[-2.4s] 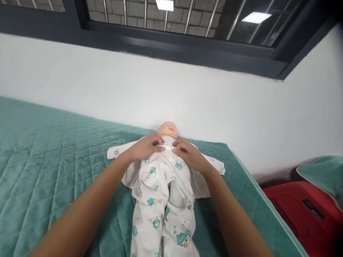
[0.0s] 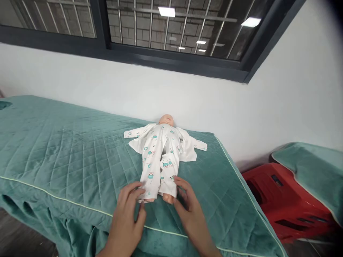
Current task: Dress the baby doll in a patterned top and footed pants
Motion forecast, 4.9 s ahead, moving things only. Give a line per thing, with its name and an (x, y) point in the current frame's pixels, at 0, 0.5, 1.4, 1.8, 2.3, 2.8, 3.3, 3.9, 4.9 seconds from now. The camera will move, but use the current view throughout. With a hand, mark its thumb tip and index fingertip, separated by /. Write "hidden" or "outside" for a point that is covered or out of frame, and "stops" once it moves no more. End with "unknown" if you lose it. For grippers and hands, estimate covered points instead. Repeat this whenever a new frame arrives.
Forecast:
left hand: (142, 202)/(146, 192) (157, 189)/(162, 189) (160, 124)/(160, 124) (161, 127)/(156, 130) (156, 126)/(152, 128) (156, 126)/(157, 125) (148, 137)/(150, 134) (144, 153)/(142, 160) (149, 191)/(156, 190)
right hand: (172, 196)/(172, 184) (170, 190)/(170, 190) (174, 126)/(174, 126) (173, 128)/(175, 132) (172, 128)/(176, 133) (173, 127)/(172, 128) (178, 143)/(177, 136) (181, 166)/(183, 158) (182, 166)/(180, 163)

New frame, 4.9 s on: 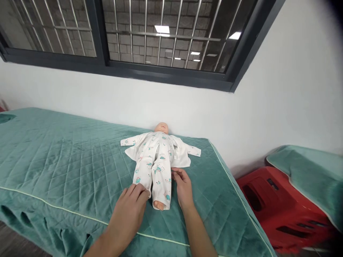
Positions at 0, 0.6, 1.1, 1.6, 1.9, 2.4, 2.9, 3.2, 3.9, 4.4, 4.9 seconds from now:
white patterned baby top: (181, 151) (181, 151) (181, 151) (181, 151) (181, 151) (181, 151) (177, 152) (176, 151) (162, 137) (160, 147) (159, 150)
left hand: (142, 196)/(149, 196) (132, 210)/(139, 203) (138, 167)/(143, 160) (150, 164)/(154, 158) (148, 162)/(151, 157) (136, 166)/(142, 165) (132, 150)/(126, 149) (120, 145)/(120, 147) (137, 135)/(137, 138) (150, 132)/(152, 133) (157, 130)/(158, 132)
right hand: (174, 171)/(173, 169) (174, 172)/(172, 170) (174, 172)/(170, 166) (170, 166)/(165, 164) (170, 172)/(161, 165) (170, 171)/(167, 174) (184, 157)/(186, 156) (183, 158)/(187, 160) (163, 145)/(164, 148) (172, 125)/(173, 125) (163, 130)/(166, 134)

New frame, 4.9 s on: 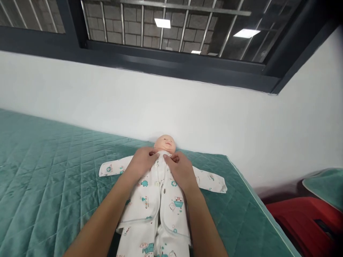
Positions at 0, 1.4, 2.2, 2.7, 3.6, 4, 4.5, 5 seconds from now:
white patterned baby top: (161, 189) (160, 192) (160, 196) (159, 195) (161, 194) (161, 192) (157, 187) (160, 187)
left hand: (157, 152)/(159, 154) (162, 151)/(164, 152) (167, 153)/(164, 152) (164, 154)/(165, 151) (161, 155)/(169, 153) (158, 154)/(168, 154) (156, 169)/(160, 168) (160, 169)/(162, 171)
right hand: (168, 155)/(172, 160) (165, 152)/(164, 152) (160, 160)/(164, 155) (161, 160)/(163, 155) (166, 158)/(168, 153) (164, 156)/(167, 152) (161, 175)/(168, 170) (167, 173)/(166, 172)

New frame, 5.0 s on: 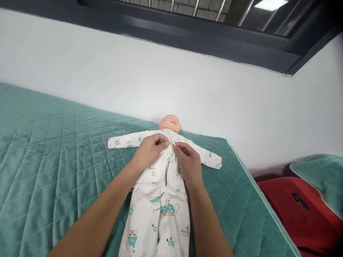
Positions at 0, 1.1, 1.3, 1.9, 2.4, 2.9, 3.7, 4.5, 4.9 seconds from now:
left hand: (169, 142)/(169, 144) (167, 144)/(170, 142) (166, 146)/(167, 144) (167, 152)/(167, 155) (167, 148)/(170, 148) (168, 158)/(167, 160) (168, 159)/(167, 161) (164, 162)/(165, 164) (161, 162)/(167, 162)
right hand: (175, 146)/(173, 146) (166, 150)/(170, 143) (167, 149)/(171, 141) (168, 155)/(176, 162) (168, 163)/(176, 170) (172, 154)/(174, 164) (169, 153)/(170, 162) (170, 152)/(169, 159) (168, 154)/(167, 156)

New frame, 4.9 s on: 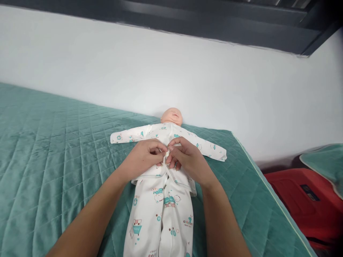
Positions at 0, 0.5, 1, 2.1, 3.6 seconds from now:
white patterned baby pants: (161, 216) (161, 216) (161, 216) (161, 216) (155, 253)
left hand: (164, 155)/(169, 155) (142, 136)/(145, 133) (119, 141)/(119, 129) (109, 154)/(112, 141) outside
right hand: (170, 147)/(170, 149) (194, 137)/(196, 134) (196, 146)/(199, 138) (214, 161)/(220, 152) outside

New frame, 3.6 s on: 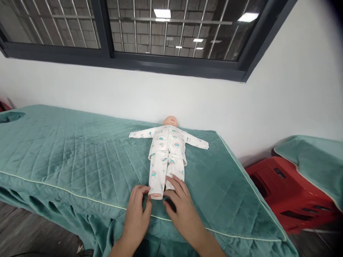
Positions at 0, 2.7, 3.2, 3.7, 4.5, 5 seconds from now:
cream printed cloth garment: hidden hidden (177, 190) (230, 181) (243, 188) (243, 188)

